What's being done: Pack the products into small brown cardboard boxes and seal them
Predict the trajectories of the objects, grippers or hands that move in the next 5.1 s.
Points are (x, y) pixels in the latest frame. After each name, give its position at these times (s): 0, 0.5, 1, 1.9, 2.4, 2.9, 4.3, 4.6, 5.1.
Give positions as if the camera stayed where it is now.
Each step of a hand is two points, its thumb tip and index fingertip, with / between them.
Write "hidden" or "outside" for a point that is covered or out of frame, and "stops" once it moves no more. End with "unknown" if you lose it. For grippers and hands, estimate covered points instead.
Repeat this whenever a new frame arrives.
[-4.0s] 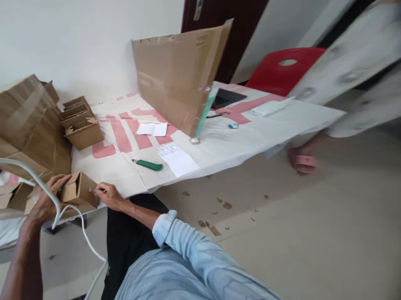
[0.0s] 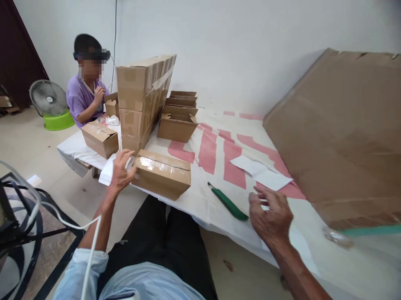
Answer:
small brown cardboard box: (162, 174) (162, 174) (162, 174) (162, 174) (162, 174) (154, 163) (177, 180) (177, 180) (185, 182)
white paper sheet: (108, 171) (116, 171) (98, 166) (169, 208) (235, 166) (266, 171) stops
left hand: (135, 168)/(136, 154) (105, 186)/(111, 173) (99, 169)/(100, 175) (169, 191)/(156, 194) unknown
right hand: (251, 195)/(250, 188) (233, 190)/(230, 187) (223, 191)/(219, 187) (205, 210)/(188, 204) (268, 158)/(266, 168) unknown

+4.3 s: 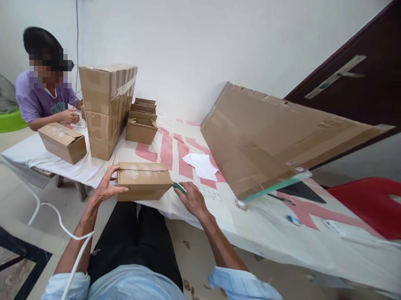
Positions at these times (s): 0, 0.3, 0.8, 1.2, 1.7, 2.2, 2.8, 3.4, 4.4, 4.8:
small brown cardboard box: (144, 181) (144, 181) (148, 183) (148, 184) (143, 179) (150, 183) (152, 183) (150, 172) stops
small white sticker: hidden hidden (125, 186) (125, 186) (125, 186) hidden hidden (204, 145) (206, 191) (202, 193)
left hand: (127, 189)/(122, 169) (128, 190)/(124, 169) (135, 201)/(134, 173) (138, 205)/(126, 172) (148, 201)/(137, 163) (157, 200)/(150, 164) (158, 199)/(152, 163) (139, 188)/(131, 158) (123, 181)/(113, 162) (122, 181)/(113, 161)
right hand: (175, 185)/(175, 185) (171, 177)/(169, 176) (175, 179)/(172, 175) (174, 180)/(172, 176) (149, 177)/(144, 176) (148, 176)/(148, 180) (147, 176)/(146, 180) (205, 145)/(205, 155) (207, 192)/(206, 195) (204, 193)/(203, 197)

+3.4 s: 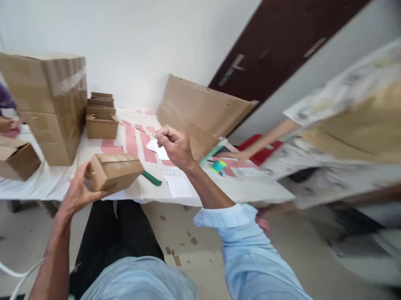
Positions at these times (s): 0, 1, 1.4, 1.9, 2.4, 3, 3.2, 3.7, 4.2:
small brown cardboard box: (115, 172) (105, 173) (105, 174) (106, 174) (110, 177) (110, 180) stops
green utility knife: (152, 178) (152, 178) (152, 178) (152, 178) (152, 178) (152, 178) (150, 180) (148, 179) (150, 168)
small white sticker: (157, 137) (169, 174) (167, 177) (168, 177) hidden hidden hidden hidden hidden
left hand: (109, 191)/(95, 162) (92, 188)/(77, 171) (90, 188)/(76, 170) (93, 188)/(77, 170) (95, 190)/(80, 170) (95, 194)/(81, 179) (95, 194)/(81, 178) (93, 195)/(85, 178) (96, 193)/(88, 175)
right hand: (156, 137)/(159, 146) (170, 175)/(170, 178) (169, 177)/(168, 180) (170, 177)/(170, 182) (169, 181)/(169, 182) (164, 181)/(162, 180) (151, 183)/(151, 181) (151, 182)/(150, 180) (152, 171)/(151, 171)

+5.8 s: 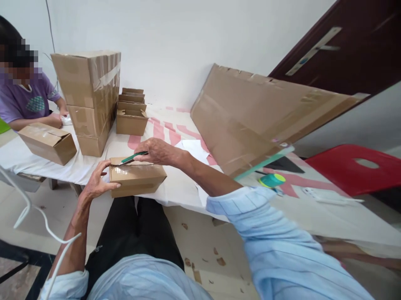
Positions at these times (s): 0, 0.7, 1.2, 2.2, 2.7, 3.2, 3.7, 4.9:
small brown cardboard box: (137, 178) (137, 175) (136, 172) (133, 174) (134, 174) (135, 175) (136, 175) (143, 167)
green utility knife: (133, 157) (182, 151) (170, 175) hidden hidden (177, 182) stops
left hand: (120, 184)/(115, 163) (119, 185)/(114, 158) (118, 185)/(113, 152) (116, 184)/(112, 154) (117, 185)/(113, 154) (117, 186)/(113, 156) (120, 191)/(115, 157) (125, 186)/(121, 156)
right hand: (135, 157)/(139, 161) (181, 152)/(180, 153) (167, 164)/(163, 162) (147, 176)/(146, 180) (156, 165)/(154, 168) (149, 180)/(144, 174) (140, 183)/(133, 172) (147, 173)/(140, 162)

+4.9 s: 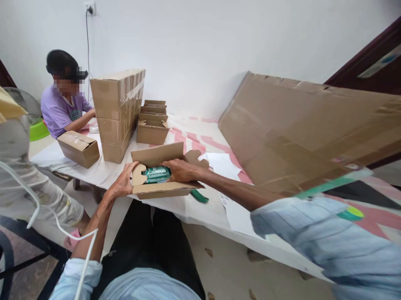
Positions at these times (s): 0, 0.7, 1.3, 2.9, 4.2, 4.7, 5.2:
small brown cardboard box: (163, 175) (166, 182) (171, 183) (171, 183) (173, 182) (176, 191) (178, 191)
green lidded jar: (157, 174) (167, 167) (171, 134) (174, 103) (131, 146) (141, 144) (144, 142)
left hand: (143, 192)/(141, 162) (146, 194)/(145, 159) (162, 163)/(152, 129) (156, 124)/(158, 112) (135, 164)/(123, 150) (144, 160)/(133, 149) unknown
right hand: (166, 181)/(159, 169) (177, 175)/(168, 159) (180, 128)/(166, 110) (183, 120)/(182, 99) (181, 197)/(180, 195) (184, 216)/(178, 196) (184, 218)/(180, 197)

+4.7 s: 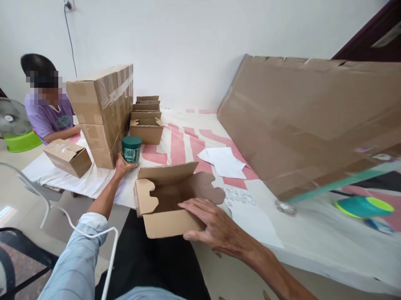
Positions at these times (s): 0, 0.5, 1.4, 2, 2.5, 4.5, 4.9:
small brown cardboard box: (172, 201) (174, 201) (171, 195) (172, 194) (169, 192) (141, 140) (148, 134)
green lidded jar: (132, 150) (134, 148) (139, 144) (139, 144) (139, 144) hidden hidden
right hand: (183, 230)/(175, 207) (183, 232)/(177, 207) (178, 223)/(176, 202) (177, 223)/(175, 202) (192, 216)/(177, 204) (192, 191)/(192, 188) (191, 190)/(192, 190)

